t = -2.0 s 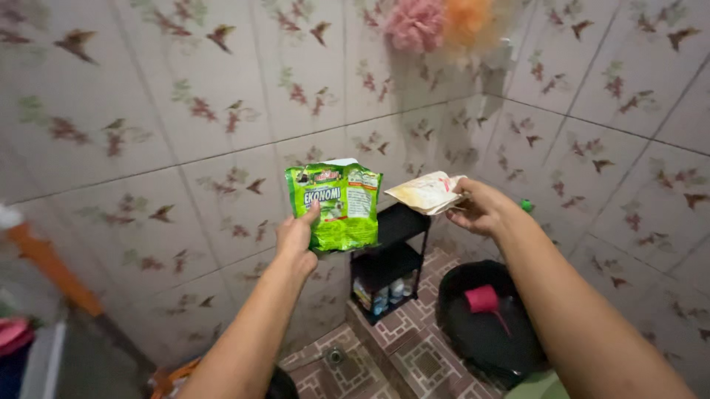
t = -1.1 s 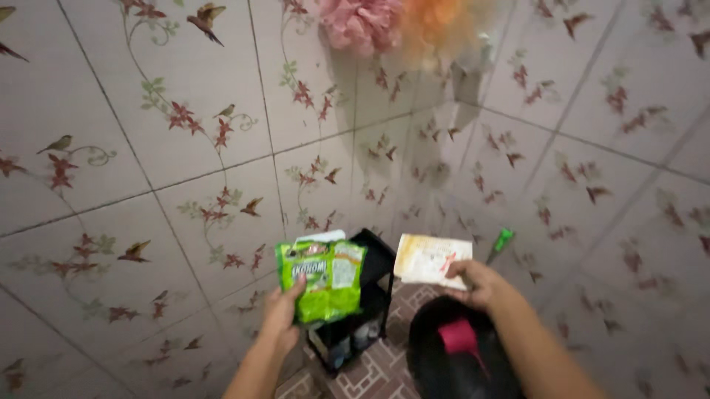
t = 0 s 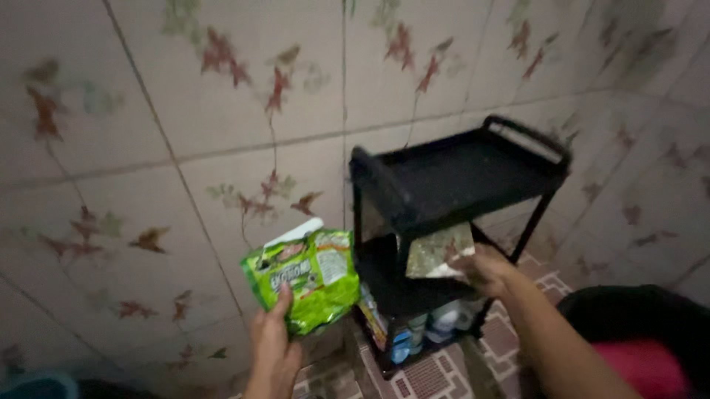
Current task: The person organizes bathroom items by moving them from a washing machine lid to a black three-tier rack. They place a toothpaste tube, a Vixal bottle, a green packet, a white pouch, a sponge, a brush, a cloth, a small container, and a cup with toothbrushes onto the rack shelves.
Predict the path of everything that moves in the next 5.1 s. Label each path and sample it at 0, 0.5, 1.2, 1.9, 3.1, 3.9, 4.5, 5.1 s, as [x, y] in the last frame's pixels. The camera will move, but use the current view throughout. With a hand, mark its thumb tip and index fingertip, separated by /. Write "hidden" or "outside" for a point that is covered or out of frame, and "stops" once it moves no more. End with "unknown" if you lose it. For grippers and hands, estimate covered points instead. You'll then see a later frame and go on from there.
green Ekonomi packet: [304, 279] [308, 303] [310, 284] [352, 351] [433, 316] [462, 247] [469, 252] [465, 247]
cream and yellow packet: [439, 252] [391, 239] [382, 242] [358, 296] stops
white and purple spouted pouch: [295, 232] [305, 247] [306, 225] [352, 272] [442, 359] [406, 323] [410, 326] [414, 303]
left hand: [285, 283]/[291, 278] [291, 291]/[295, 283] [290, 272]/[296, 264] [326, 319]/[336, 307] [429, 318]/[442, 310] [395, 320]/[412, 323] [399, 325]/[416, 327] [405, 300]/[421, 304]
right hand: [452, 262]/[452, 249] [413, 245]/[421, 231] [410, 242]/[418, 225] [395, 314]/[395, 299] [449, 275]/[459, 270] [478, 232]/[471, 226] [478, 256]/[497, 272] [462, 265]/[489, 272]

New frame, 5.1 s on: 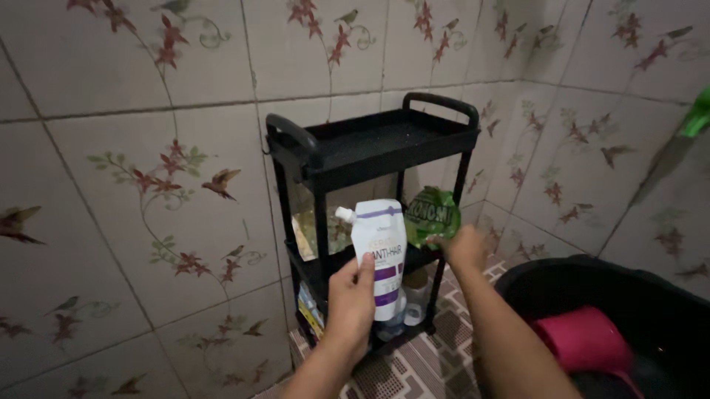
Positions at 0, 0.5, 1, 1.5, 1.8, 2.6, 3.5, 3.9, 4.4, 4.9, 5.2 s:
cream and yellow packet: [314, 234] [314, 234] [314, 234] [314, 234] [314, 234] [314, 232] [333, 214] stops
white and purple spouted pouch: [379, 258] [386, 257] [390, 231] [350, 242] [347, 242] [352, 232] [368, 232] stops
left hand: [370, 255]/[388, 262] [370, 255]/[389, 260] [305, 263]/[315, 253] [277, 251]/[312, 255] [284, 246]/[322, 255] [325, 266]/[321, 241] [338, 260]/[318, 232] [334, 261]/[319, 229] [334, 260]/[316, 220] [333, 257]/[321, 216] [331, 259]/[322, 217]
right hand: [431, 241]/[458, 246] [425, 233]/[420, 226] [410, 213]/[401, 212] [361, 247]/[359, 228] [362, 262]/[359, 235] [374, 228]/[376, 210] [389, 209]/[385, 203] [393, 207]/[383, 204] [381, 210]/[377, 205] [372, 218]/[367, 214] [381, 214]/[376, 212]

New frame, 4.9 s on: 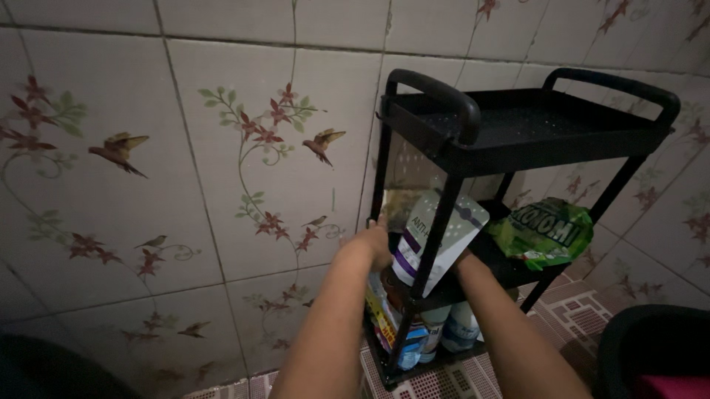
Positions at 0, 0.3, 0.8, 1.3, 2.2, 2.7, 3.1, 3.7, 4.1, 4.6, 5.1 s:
cream and yellow packet: [399, 209] [397, 209] [391, 208] [388, 207] [383, 206] hidden hidden hidden hidden hidden hidden
white and purple spouted pouch: [437, 239] [437, 239] [418, 237] [405, 225] [401, 219] [398, 220] [430, 222] [430, 222] hidden hidden hidden
left hand: [387, 260]/[379, 212] [384, 261]/[380, 213] [389, 260]/[378, 210] [387, 261]/[376, 205] [389, 258]/[364, 197] [388, 262]/[367, 206] [385, 260]/[377, 211] [339, 184]/[366, 140] outside unknown
right hand: [430, 222]/[425, 217] [440, 220]/[434, 216] [459, 230]/[433, 240] [404, 260]/[402, 256] [432, 229]/[421, 235] [443, 222]/[433, 236] [433, 257]/[435, 236] [532, 291]/[532, 296] outside unknown

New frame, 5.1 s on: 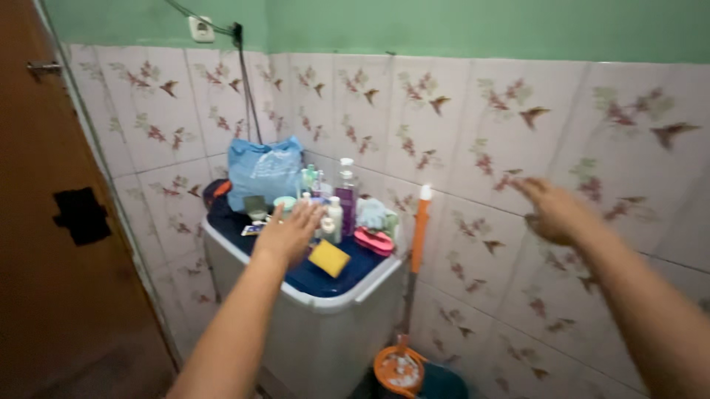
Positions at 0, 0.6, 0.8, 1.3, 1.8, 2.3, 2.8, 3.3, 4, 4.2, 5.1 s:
yellow sponge: [328, 258] [328, 258] [328, 258] [338, 259] [325, 265] [323, 275] [323, 277] [317, 264] [320, 272] [359, 270] outside
orange scrub brush: hidden [321, 249] [321, 249] [321, 249] [325, 251] [331, 258] [342, 274] [344, 264] [404, 292] [488, 321] outside
left hand: [302, 244]/[321, 208] [321, 276]/[313, 264] [328, 275]/[317, 275] [339, 256]/[308, 264] [330, 250]/[303, 271] [323, 266]/[317, 271] [322, 266]/[317, 274] [317, 259]/[310, 253] [318, 267]/[309, 256] [356, 267]/[345, 252] outside
right hand: [531, 220]/[515, 180] [387, 268]/[385, 245] [393, 263]/[394, 250] [388, 242]/[403, 235] [338, 262]/[335, 268] [336, 276]/[340, 259] [349, 293]/[357, 278] [347, 285]/[360, 274] [407, 310]/[423, 301] [490, 342]/[508, 332] outside

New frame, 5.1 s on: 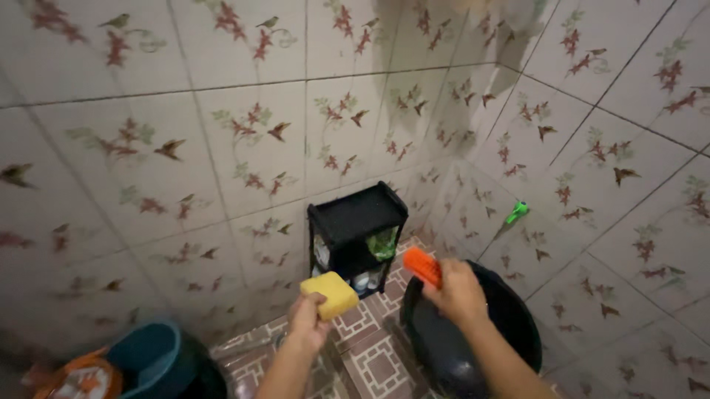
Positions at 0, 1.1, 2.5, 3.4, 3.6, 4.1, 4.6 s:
yellow sponge: [331, 295] [347, 280] [366, 266] stops
orange scrub brush: [423, 266] [369, 262] [383, 261] stops
left hand: [323, 299]/[321, 287] [344, 280]/[332, 277] [385, 266]/[380, 266] [132, 230]/[106, 160] outside unknown
right hand: [427, 285]/[439, 267] [369, 271]/[375, 261] [399, 248]/[394, 237] [337, 131]/[308, 108] [264, 146]/[203, 111] outside outside

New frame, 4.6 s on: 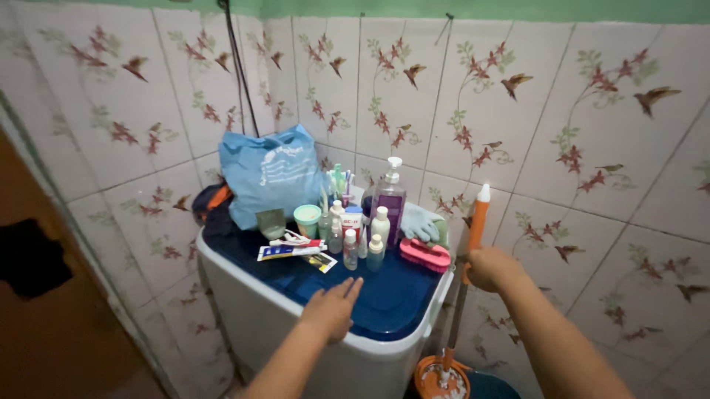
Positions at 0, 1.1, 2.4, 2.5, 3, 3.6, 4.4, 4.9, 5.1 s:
pink scrub brush with handle: [425, 254] [423, 268] [517, 243] [560, 253] outside outside outside outside outside
left hand: [349, 324]/[359, 278] [411, 312]/[406, 301] [482, 214]/[484, 223] [520, 219]/[522, 230] outside outside outside outside outside
right hand: [471, 269]/[462, 263] [434, 265]/[439, 264] [545, 238]/[550, 248] [593, 250]/[594, 259] outside outside outside outside outside

